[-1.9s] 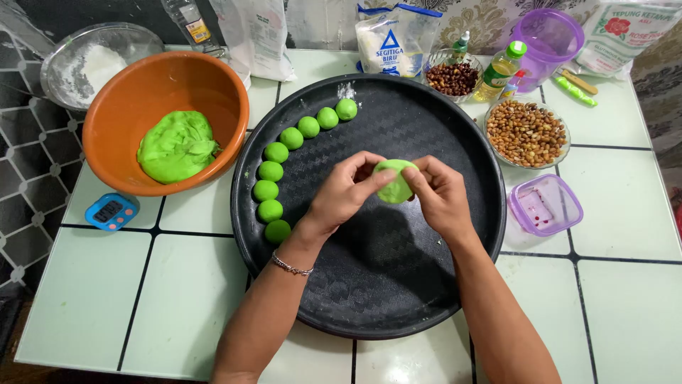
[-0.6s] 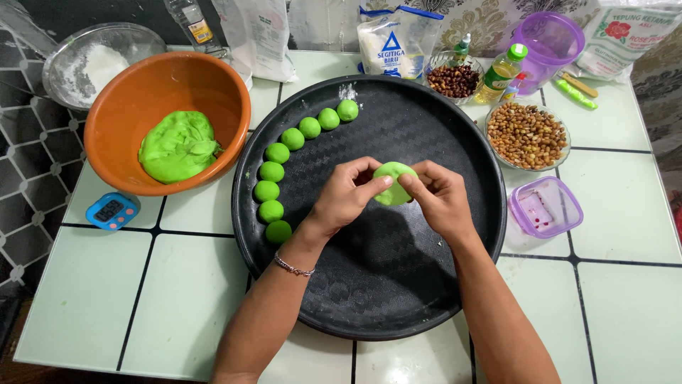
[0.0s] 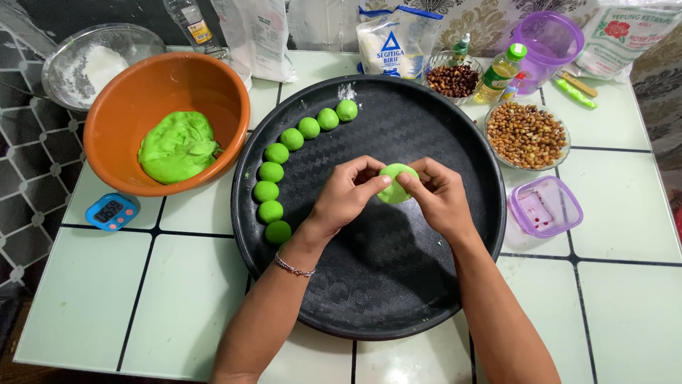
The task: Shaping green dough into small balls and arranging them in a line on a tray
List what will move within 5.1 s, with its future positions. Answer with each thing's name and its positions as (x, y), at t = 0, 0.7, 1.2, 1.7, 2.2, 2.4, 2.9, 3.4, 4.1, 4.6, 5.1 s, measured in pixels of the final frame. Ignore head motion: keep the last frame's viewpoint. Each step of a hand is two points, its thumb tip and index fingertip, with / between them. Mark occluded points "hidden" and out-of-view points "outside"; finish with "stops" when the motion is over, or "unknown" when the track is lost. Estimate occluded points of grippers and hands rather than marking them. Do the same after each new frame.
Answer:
left hand: (391, 178)/(391, 172) (389, 179)/(391, 176) (389, 179)/(387, 177) (389, 173)/(388, 181) (393, 184)/(388, 189) (391, 174)/(384, 177) (390, 175)/(385, 172) (389, 172)/(389, 173) (392, 173)/(389, 167) (396, 178)/(390, 170) (391, 176)/(391, 181)
right hand: (400, 177)/(397, 173) (398, 178)/(395, 170) (418, 167)/(395, 168) (403, 175)/(393, 175) (412, 171)/(409, 158) (419, 166)/(410, 158) (409, 174)/(410, 161) (404, 175)/(401, 169) (415, 167)/(404, 167) (404, 175)/(400, 170) (403, 176)/(397, 163)

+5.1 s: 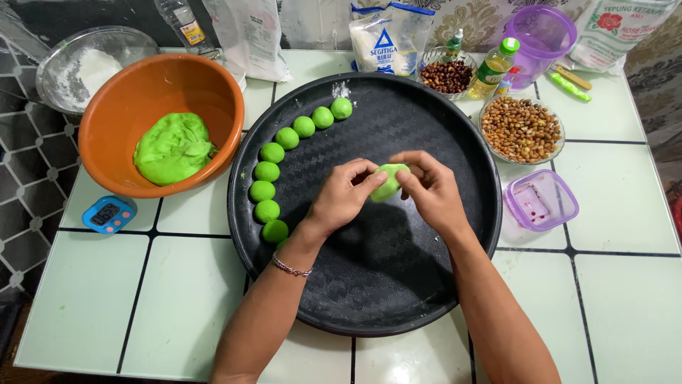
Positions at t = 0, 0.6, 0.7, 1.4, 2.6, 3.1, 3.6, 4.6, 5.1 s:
left hand: (385, 173)/(386, 178) (388, 180)/(386, 177) (388, 180)/(387, 177) (395, 182)/(391, 175) (382, 170)/(380, 150) (381, 169)/(385, 167) (384, 172)/(385, 167) (384, 180)/(381, 184) (387, 176)/(384, 171)
right hand: (398, 172)/(392, 159) (403, 167)/(396, 157) (399, 170)/(393, 167) (408, 164)/(400, 165) (404, 170)/(401, 168) (394, 177)/(393, 173) (401, 171)/(396, 162) stops

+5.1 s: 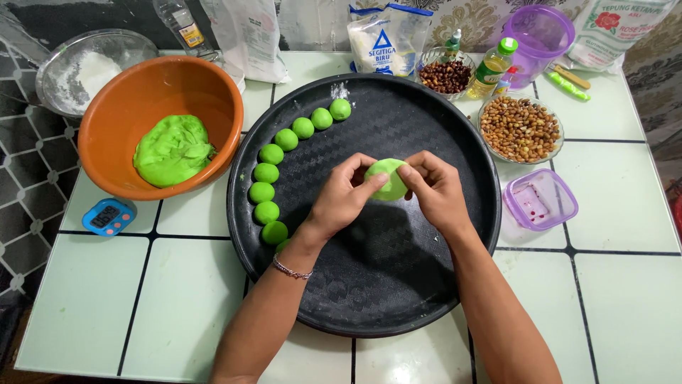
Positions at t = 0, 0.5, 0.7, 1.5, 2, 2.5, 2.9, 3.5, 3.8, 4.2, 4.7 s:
left hand: (386, 177)/(383, 172) (381, 169)/(384, 163) (384, 179)/(383, 164) (380, 176)/(375, 150) (385, 179)/(386, 175) (386, 177)/(384, 170) (386, 180)/(385, 170) (386, 180)/(387, 173) (383, 174)/(384, 170) (386, 178)/(386, 170) (383, 169)/(383, 159)

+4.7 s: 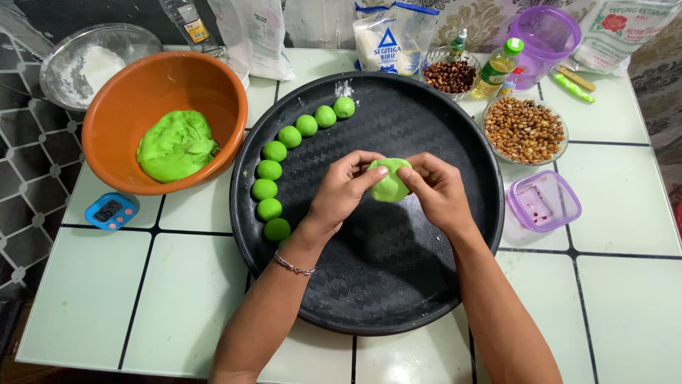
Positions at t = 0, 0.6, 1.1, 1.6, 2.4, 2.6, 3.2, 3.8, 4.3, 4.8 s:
left hand: (387, 169)/(387, 158) (388, 174)/(387, 168) (385, 169)/(388, 168) (384, 171)/(386, 165) (386, 176)/(386, 160) (388, 176)/(391, 171) (389, 169)/(390, 169) (388, 170)/(389, 167) (390, 170)/(391, 166) (388, 165)/(391, 162)
right hand: (401, 170)/(395, 167) (398, 175)/(393, 167) (402, 172)/(397, 163) (394, 178)/(396, 169) (395, 174)/(395, 169) (412, 165)/(406, 153) (401, 172)/(398, 166) stops

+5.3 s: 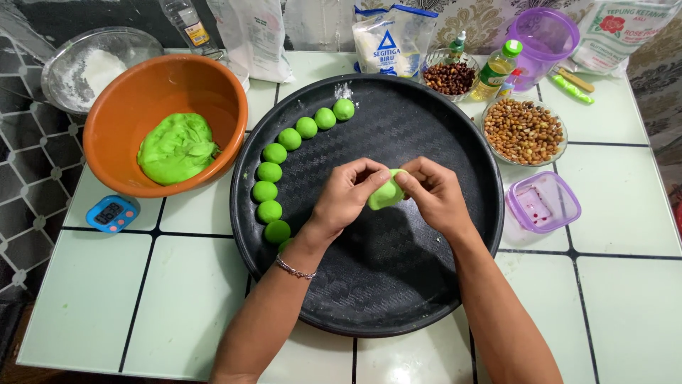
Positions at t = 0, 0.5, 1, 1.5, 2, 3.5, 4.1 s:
flattened green dough piece: (387, 189) (386, 183) (390, 183) (391, 184) (387, 189) (388, 191) (399, 171)
left hand: (389, 173)/(393, 171) (386, 170)/(388, 169) (386, 167)/(389, 168) (389, 172)/(390, 176) (388, 170)/(389, 179) (391, 178)/(391, 174) (369, 152)/(370, 137)
right hand: (398, 176)/(394, 175) (394, 182)/(393, 174) (400, 174)/(396, 169) (401, 177)/(400, 172) (400, 175)/(393, 175) (403, 174)/(397, 171) (420, 159)/(424, 154)

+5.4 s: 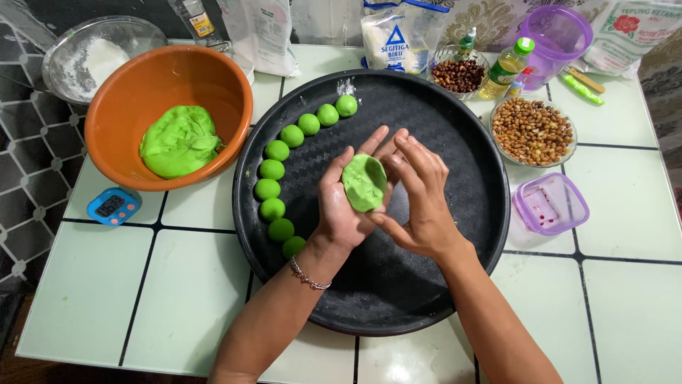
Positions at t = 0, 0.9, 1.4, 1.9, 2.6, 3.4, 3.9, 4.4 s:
left hand: (351, 150)/(384, 128) (312, 141)/(381, 125) (315, 140)/(387, 127) (315, 140)/(386, 126) (319, 141)/(391, 129) (357, 151)/(399, 138) (369, 153)/(402, 141) (362, 152)/(400, 139)
right hand: (368, 218)/(387, 158) (366, 232)/(376, 182) (370, 229)/(367, 183) (382, 212)/(377, 178) (376, 216)/(375, 175) (374, 223)/(381, 163) (371, 223)/(369, 174) (364, 234)/(358, 192)

